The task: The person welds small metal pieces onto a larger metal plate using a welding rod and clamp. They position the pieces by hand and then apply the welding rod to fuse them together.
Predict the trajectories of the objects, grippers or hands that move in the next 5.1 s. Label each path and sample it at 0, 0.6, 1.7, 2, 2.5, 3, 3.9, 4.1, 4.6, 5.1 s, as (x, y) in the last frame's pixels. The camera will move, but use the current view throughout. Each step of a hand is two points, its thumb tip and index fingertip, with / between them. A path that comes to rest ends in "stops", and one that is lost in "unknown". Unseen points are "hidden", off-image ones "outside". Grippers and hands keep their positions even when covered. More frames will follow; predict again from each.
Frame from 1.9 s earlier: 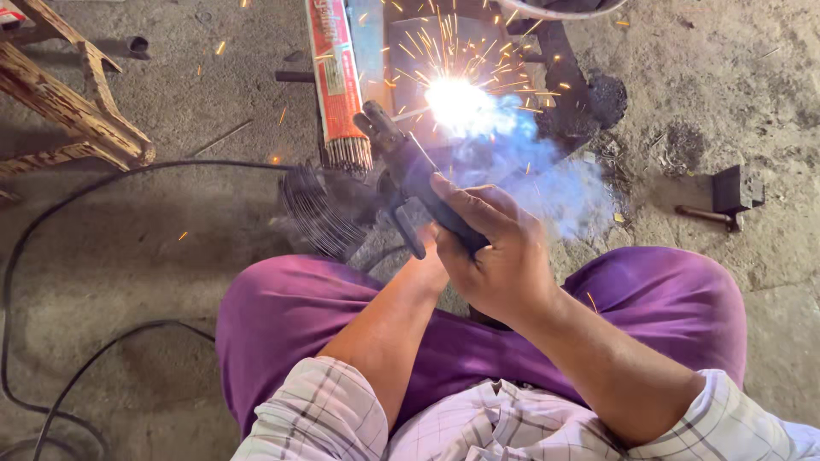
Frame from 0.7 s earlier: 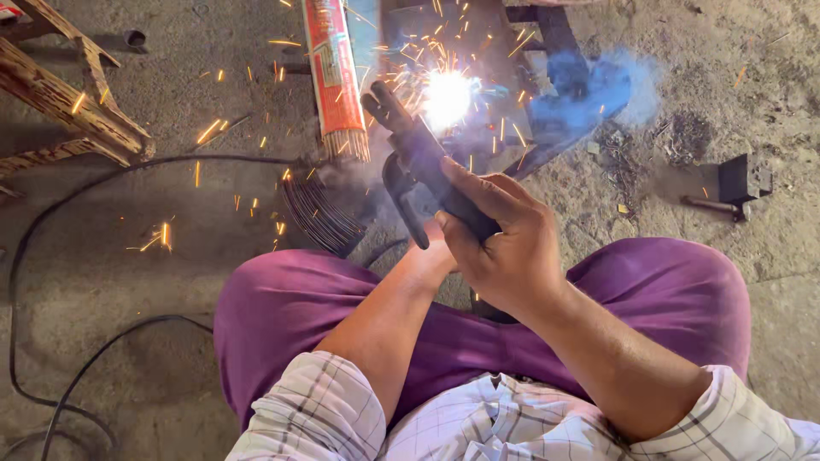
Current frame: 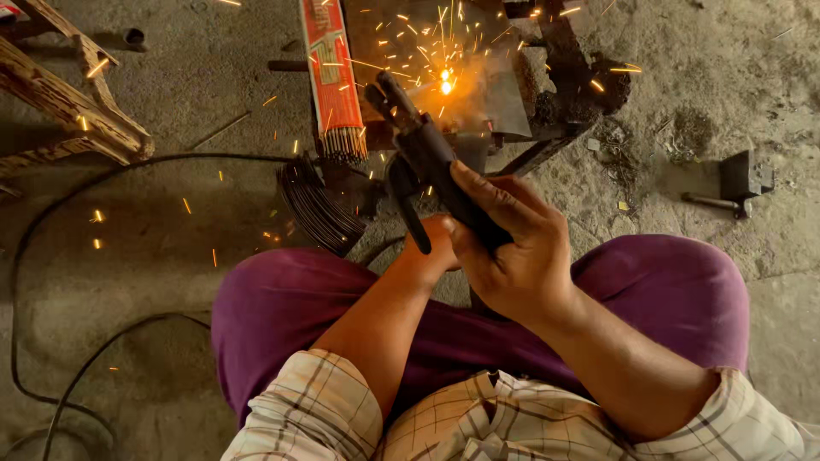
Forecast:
black electrode holder: (430, 159) (432, 176) (435, 174) (437, 172) (439, 169) (443, 176) (648, 116) (714, 134) (644, 153) (651, 150)
welding rod: hidden hidden hidden hidden hidden hidden (629, 38) (612, 63) (584, 102) (604, 103)
left hand: (485, 230)/(484, 202) (478, 199)/(471, 173) (465, 172)/(453, 158) (455, 152)/(442, 138) (477, 193)/(469, 166) (488, 224)/(490, 196) (457, 267)/(447, 205) (454, 273)/(444, 214) (445, 279)/(435, 228) (441, 279)/(432, 231)
right hand: (454, 222)/(460, 160) (453, 230)/(456, 178) (456, 230)/(458, 176) (459, 228)/(462, 175) (459, 227)/(462, 174) (458, 229)/(463, 171) (641, 152)/(678, 91) (729, 144)/(700, 118) (608, 184)/(634, 165) (621, 177)/(638, 144)

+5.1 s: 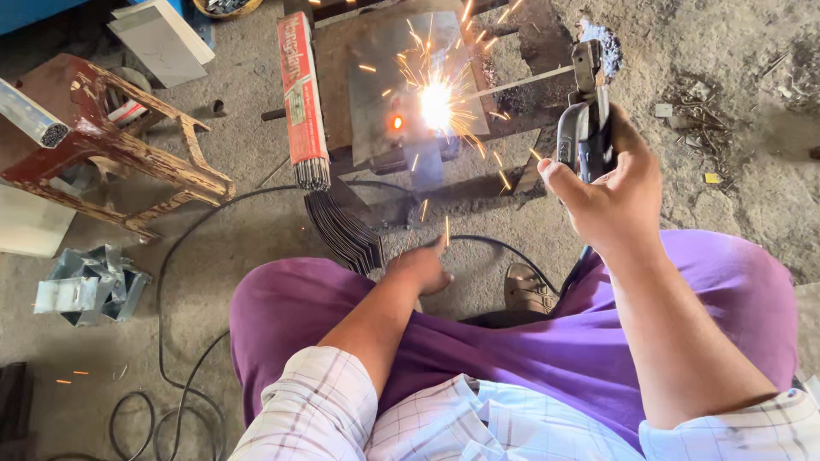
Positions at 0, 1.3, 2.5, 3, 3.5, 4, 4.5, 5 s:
black electrode holder: (588, 122) (587, 120) (582, 119) (601, 122) (646, 118) (612, 99) (581, 50) (580, 56)
welding rod: (512, 85) (509, 89) (510, 89) (544, 65) (563, 37) (516, 65) (489, 44) (496, 50)
metal plate with bracket: (415, 86) (415, 86) (415, 86) (416, 92) (421, 101) (427, 110) (437, 107) (442, 104)
left hand: (449, 280)/(442, 232) (448, 282)/(438, 231) (444, 282)/(434, 232) (426, 195)/(438, 208) (395, 195)/(426, 198) (353, 179)/(366, 186) (365, 189)/(367, 192) (375, 195)/(376, 202)
right hand: (552, 163)/(577, 116) (549, 165)/(573, 125) (550, 162)/(570, 122) (563, 155)/(584, 135) (623, 136)/(634, 118) (582, 120)/(623, 69) (565, 80)/(593, 33) (566, 73)/(581, 28)

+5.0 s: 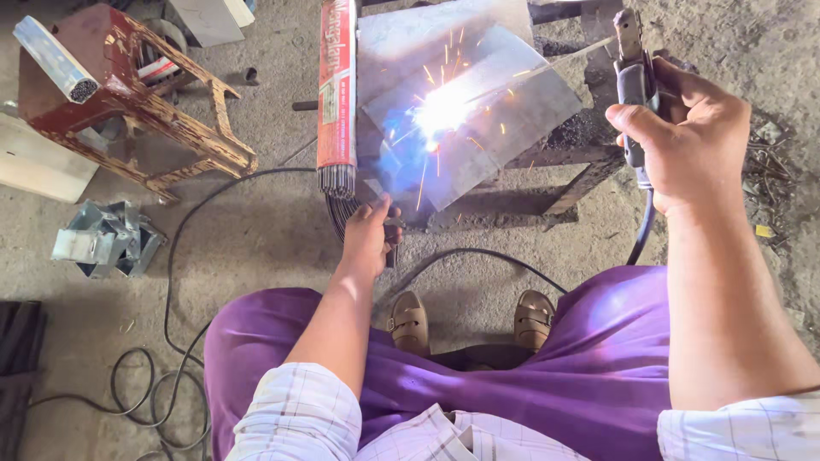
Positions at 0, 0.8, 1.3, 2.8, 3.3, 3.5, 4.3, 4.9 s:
black electrode holder: (635, 92) (628, 89) (624, 83) (621, 91) (619, 94) (618, 89) (665, 147) outside
welding rod: (538, 69) (532, 72) (528, 74) (532, 71) (535, 71) (525, 76) (588, 42) outside
metal plate with bracket: (470, 113) (470, 112) (471, 113) (473, 111) (473, 111) (472, 113) (464, 117) (449, 142)
left hand: (387, 197)/(388, 203) (386, 196)/(392, 204) (387, 196)/(393, 200) (382, 193)/(389, 205) (383, 197)/(387, 203) (383, 194)/(389, 201) (375, 172)/(389, 180) (394, 174)/(403, 178)
right hand: (615, 110)/(643, 58) (614, 111)/(644, 70) (610, 112)/(634, 72) (604, 107)/(633, 64) (604, 107)/(622, 60) (602, 108)/(622, 67) (678, 128)/(663, 129) outside

